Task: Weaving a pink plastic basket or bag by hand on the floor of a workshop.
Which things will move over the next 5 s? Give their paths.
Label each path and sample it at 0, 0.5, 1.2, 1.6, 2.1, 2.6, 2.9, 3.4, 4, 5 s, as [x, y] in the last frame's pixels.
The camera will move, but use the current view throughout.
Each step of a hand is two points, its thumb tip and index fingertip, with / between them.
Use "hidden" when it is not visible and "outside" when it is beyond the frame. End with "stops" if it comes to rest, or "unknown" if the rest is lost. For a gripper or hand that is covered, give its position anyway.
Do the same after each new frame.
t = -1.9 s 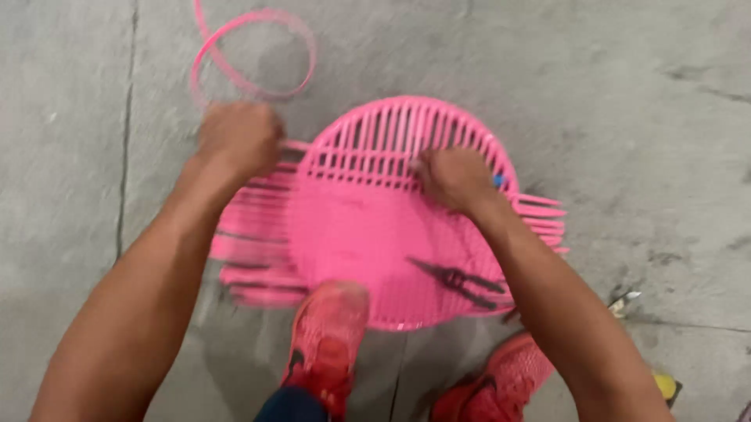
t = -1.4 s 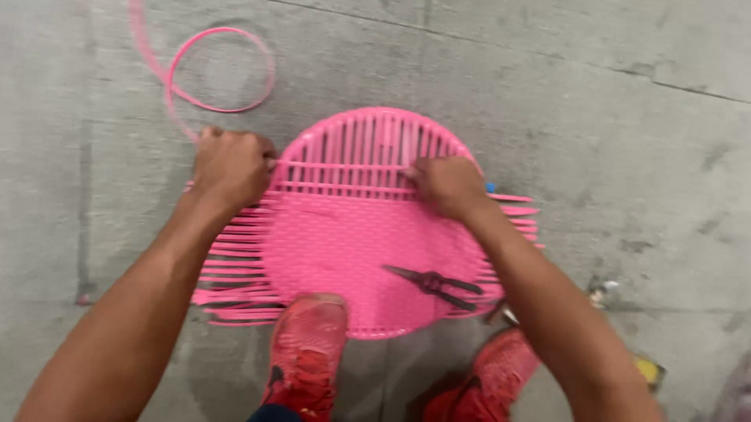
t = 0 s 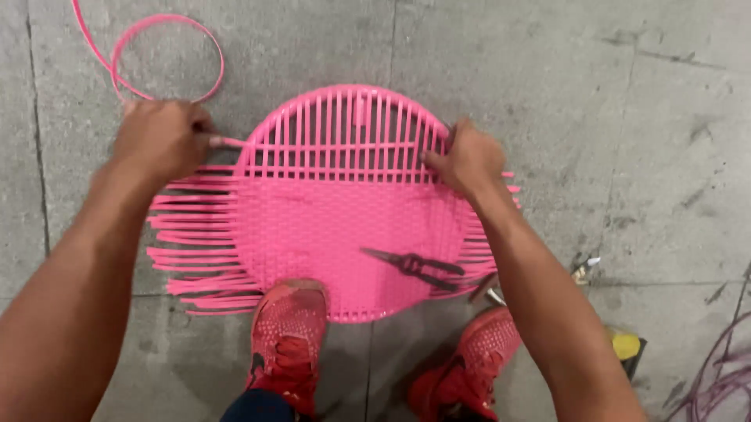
long pink plastic strip: [115, 73] [88, 77] [99, 87] [103, 96] [107, 90] [112, 103] [145, 113] [185, 147] [182, 139] [190, 112]
blue-handled weaving tool: [507, 168] [510, 159] [429, 157] [521, 173] [522, 180] [523, 187] [466, 134] hidden hidden [419, 142]
left hand: [227, 152]/[220, 145] [194, 146]/[195, 144] [208, 147]/[207, 143] [211, 149]/[207, 144] [213, 148]/[209, 143] [220, 153]/[214, 147] [241, 157]/[234, 139] [459, 201]/[462, 194] [440, 176]/[426, 175] [380, 175]/[390, 157]
right hand: [424, 163]/[450, 146] [434, 149]/[445, 153] [436, 155]/[449, 164] [455, 151]/[467, 158] [435, 145]/[455, 148] [434, 179]/[463, 180] [444, 162]/[468, 156] [487, 214]/[487, 210] [444, 181]/[446, 179] [425, 157]/[415, 156]

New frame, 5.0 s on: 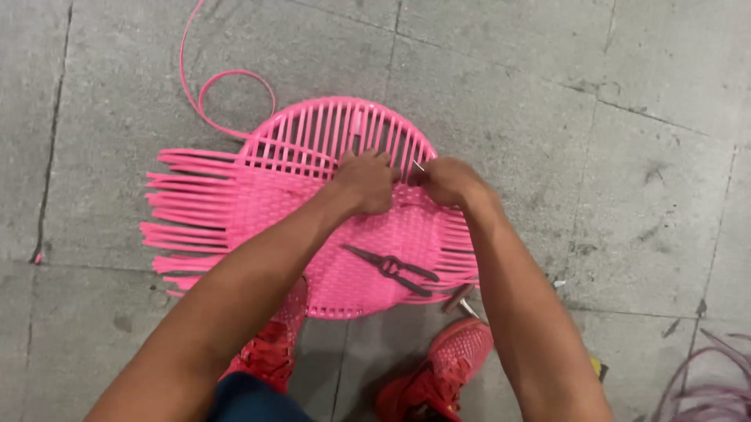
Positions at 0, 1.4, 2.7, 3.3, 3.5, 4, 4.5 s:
long pink plastic strip: [211, 122] [194, 129] [204, 123] [2, 44] [13, 70] [4, 64] [137, 43]
black snips: [391, 266] [391, 266] [399, 274] [338, 262] [225, 259] [230, 235] [339, 259]
blue-handled weaving tool: [420, 166] [352, 169] [468, 297] [365, 301] [259, 295] [327, 244] [390, 196]
left hand: [383, 194]/[393, 178] [288, 179]/[312, 184] [275, 172]/[285, 166] [78, 145]/[75, 155] [70, 159]/[64, 187] [70, 173]/[82, 177] [202, 140]/[217, 138]
right hand: [425, 181]/[415, 180] [374, 199]/[347, 184] [392, 289]/[405, 247] [326, 253]/[322, 247] [221, 247]/[211, 255] [221, 238]/[239, 250] [313, 201]/[330, 203]

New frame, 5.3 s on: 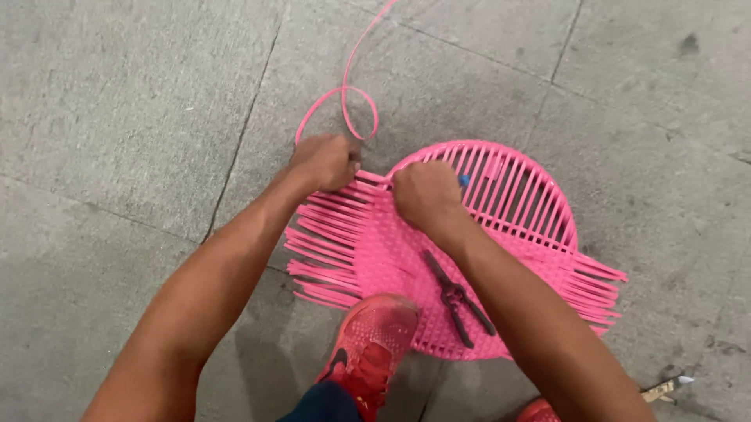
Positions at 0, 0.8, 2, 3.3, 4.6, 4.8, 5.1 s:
long pink plastic strip: [344, 89] [336, 84] [339, 85] [350, 105] [346, 111] [341, 109] [336, 105]
blue-handled weaving tool: [461, 181] [470, 200] hidden [581, 229] [581, 181] [581, 173] [579, 269]
left hand: [356, 163]/[356, 160] [375, 162]/[371, 160] [355, 162]/[356, 163] [374, 160]/[372, 160] [377, 166]/[373, 156] [372, 165]/[369, 159] [368, 163]/[362, 160]
right hand: [407, 181]/[413, 187] [403, 180]/[411, 185] [450, 180]/[459, 189] [519, 192]/[521, 199] [546, 170]/[557, 178] [545, 179]/[563, 193] [533, 205]/[543, 213]

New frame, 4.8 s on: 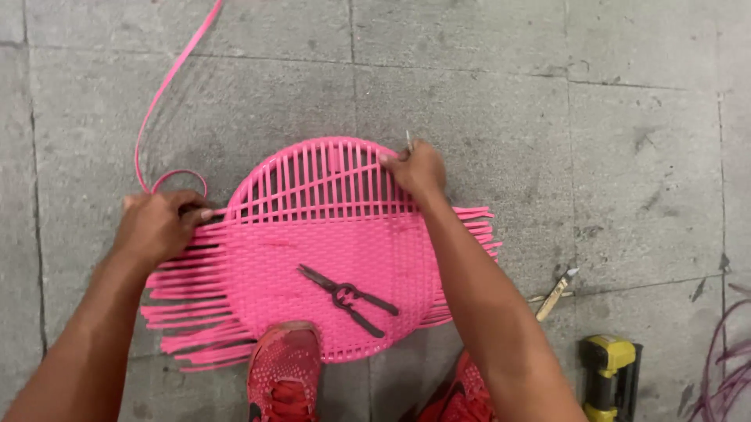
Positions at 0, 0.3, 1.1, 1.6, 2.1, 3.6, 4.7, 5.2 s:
long pink plastic strip: [138, 170] [130, 167] [131, 143] [112, 154] [144, 145] [153, 150] [169, 152] [163, 148]
blue-handled weaving tool: [408, 141] [442, 223] [414, 172] [483, 180] [475, 244] [488, 201] hidden [396, 169]
left hand: [211, 211]/[207, 205] [207, 210]/[202, 208] [196, 210]/[192, 204] [204, 211]/[198, 207] [260, 191]/[256, 179] [403, 194]/[396, 195] [355, 207]/[363, 167] [348, 202]/[365, 184]
right hand: [382, 158]/[403, 163] [383, 184]/[396, 187] [401, 186]/[421, 187] [421, 181]/[430, 184] [423, 217]/[429, 217] [431, 201]/[434, 201] [449, 191]/[429, 173] [400, 185]/[401, 183]

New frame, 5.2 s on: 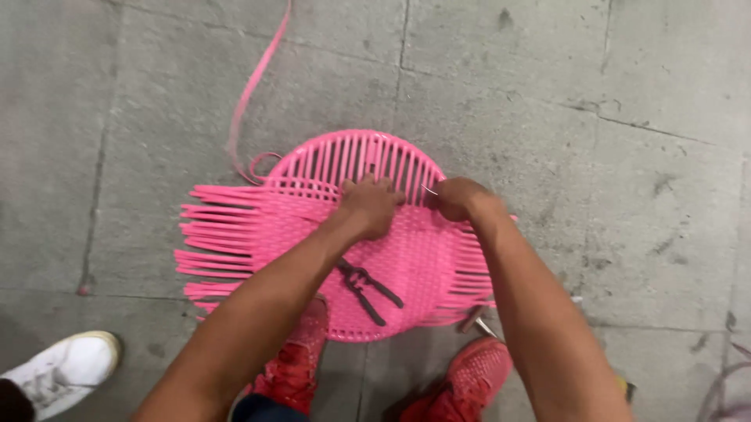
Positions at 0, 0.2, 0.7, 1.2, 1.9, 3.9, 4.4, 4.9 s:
long pink plastic strip: [235, 135] [231, 137] [221, 119] [190, 106] [496, 219] stops
blue-handled weaving tool: [432, 191] [423, 195] [375, 187] [322, 177] [385, 302] hidden hidden [651, 217]
left hand: [385, 213]/[402, 199] [376, 235]/[397, 211] [314, 212]/[320, 200] [289, 184]/[282, 181] [279, 259]/[279, 220] outside/[370, 340] outside/[240, 370] outside
right hand: [434, 206]/[433, 205] [434, 210]/[437, 210] [406, 204]/[388, 191] [336, 194]/[317, 184] [322, 264]/[311, 238] unknown

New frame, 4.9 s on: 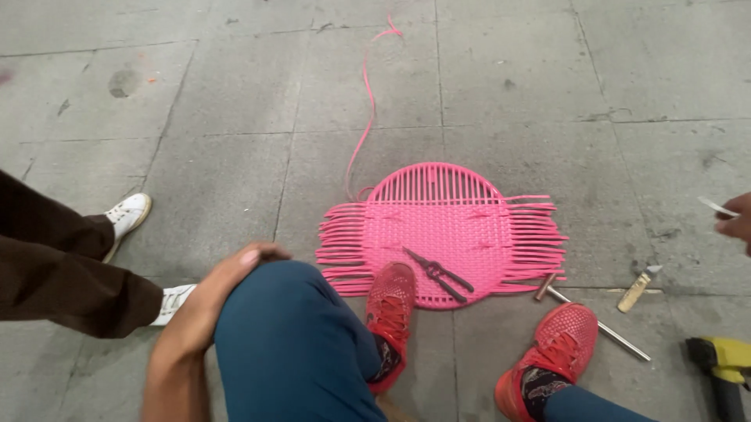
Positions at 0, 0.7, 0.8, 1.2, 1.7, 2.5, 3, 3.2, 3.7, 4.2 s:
long pink plastic strip: [372, 115] [372, 115] [370, 131] [365, 145] [266, 167] [320, 133] [285, 146] [291, 151] [295, 157] [298, 162]
black snips: [435, 272] [435, 272] [435, 272] [432, 272] [436, 282] [335, 257] [372, 232] [387, 248] [421, 288] [421, 288]
blue-handled weaving tool: [718, 209] [597, 280] [578, 291] [498, 338] [431, 327] [335, 311] [436, 291] [479, 283] [415, 228] [367, 234]
left hand: [255, 252]/[290, 262] [333, 233]/[337, 230] [343, 228]/[347, 224] [359, 233]/[352, 228] [243, 238]/[229, 229] [306, 229]/[307, 231] [297, 224]/[303, 222] [332, 226]/[333, 223] [341, 229]/[337, 231] [358, 221]/[351, 223]
right hand: [715, 227]/[724, 217] [475, 274]/[461, 265] [467, 312]/[457, 297] [434, 327]/[452, 302] [441, 322]/[449, 298] [326, 275]/[317, 284] [368, 249]/[376, 271] [415, 277]/[438, 287] [371, 226]/[378, 232] [379, 234]/[384, 236]

